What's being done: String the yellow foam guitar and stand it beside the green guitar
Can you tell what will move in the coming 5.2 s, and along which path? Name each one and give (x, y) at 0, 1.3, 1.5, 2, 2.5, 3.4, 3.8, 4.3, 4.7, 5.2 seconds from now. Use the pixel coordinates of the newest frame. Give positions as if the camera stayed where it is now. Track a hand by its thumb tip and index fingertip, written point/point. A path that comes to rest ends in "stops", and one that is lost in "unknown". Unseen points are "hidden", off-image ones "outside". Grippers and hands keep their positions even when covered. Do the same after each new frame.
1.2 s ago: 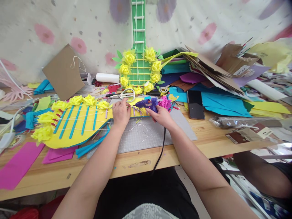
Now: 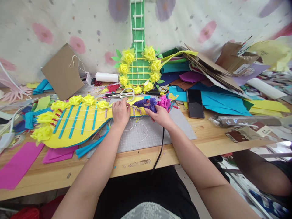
purple hot glue gun: (148, 103) (158, 92) (188, 76) (183, 100) (182, 103) (177, 104) stops
right hand: (144, 109)/(150, 113) (154, 100)/(156, 106) (180, 84)/(178, 90) (176, 103)/(179, 105) (177, 104)/(189, 95) (138, 110)/(135, 101) (138, 113)/(131, 100) (139, 113)/(128, 101) (138, 112)/(126, 99) (137, 112)/(127, 96)

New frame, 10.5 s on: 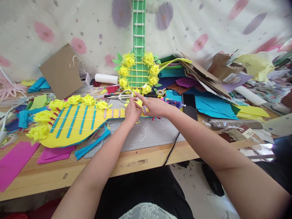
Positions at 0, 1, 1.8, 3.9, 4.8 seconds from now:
left hand: (140, 109)/(138, 100) (142, 107)/(141, 95) (143, 107)/(144, 97) (145, 106)/(144, 99) unknown
right hand: (146, 111)/(135, 91) (149, 109)/(139, 90) (150, 109)/(140, 89) (148, 110)/(145, 92) (146, 109)/(145, 89)

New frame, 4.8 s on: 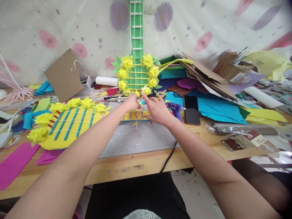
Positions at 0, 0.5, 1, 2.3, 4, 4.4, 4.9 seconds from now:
right hand: (144, 113)/(142, 92) (148, 110)/(143, 91) (145, 105)/(139, 91) (144, 106)/(138, 97) (141, 107)/(136, 96) (144, 107)/(140, 98) (146, 106)/(142, 95)

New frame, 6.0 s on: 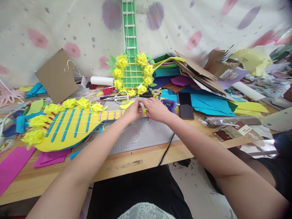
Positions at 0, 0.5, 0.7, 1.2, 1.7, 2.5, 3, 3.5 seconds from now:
yellow foam guitar: (80, 123) (80, 123) (80, 123) (80, 123) (79, 123) (79, 124) (72, 124) (71, 125)
white string: (141, 108) (141, 108) (141, 108) (139, 109) (139, 108) (135, 110) (127, 108) (115, 111)
left hand: (144, 116)/(142, 104) (144, 116)/(144, 105) (144, 115)/(143, 103) (142, 114)/(140, 102) (142, 114)/(139, 97) (133, 118)/(134, 102) (126, 113)/(125, 100) (99, 116)/(98, 115)
right hand: (148, 109)/(140, 102) (146, 107)/(136, 93) (147, 111)/(140, 92) (145, 113)/(137, 95) (142, 113)/(138, 93) (142, 113)/(135, 99) (133, 111)/(128, 94) (136, 107)/(124, 94)

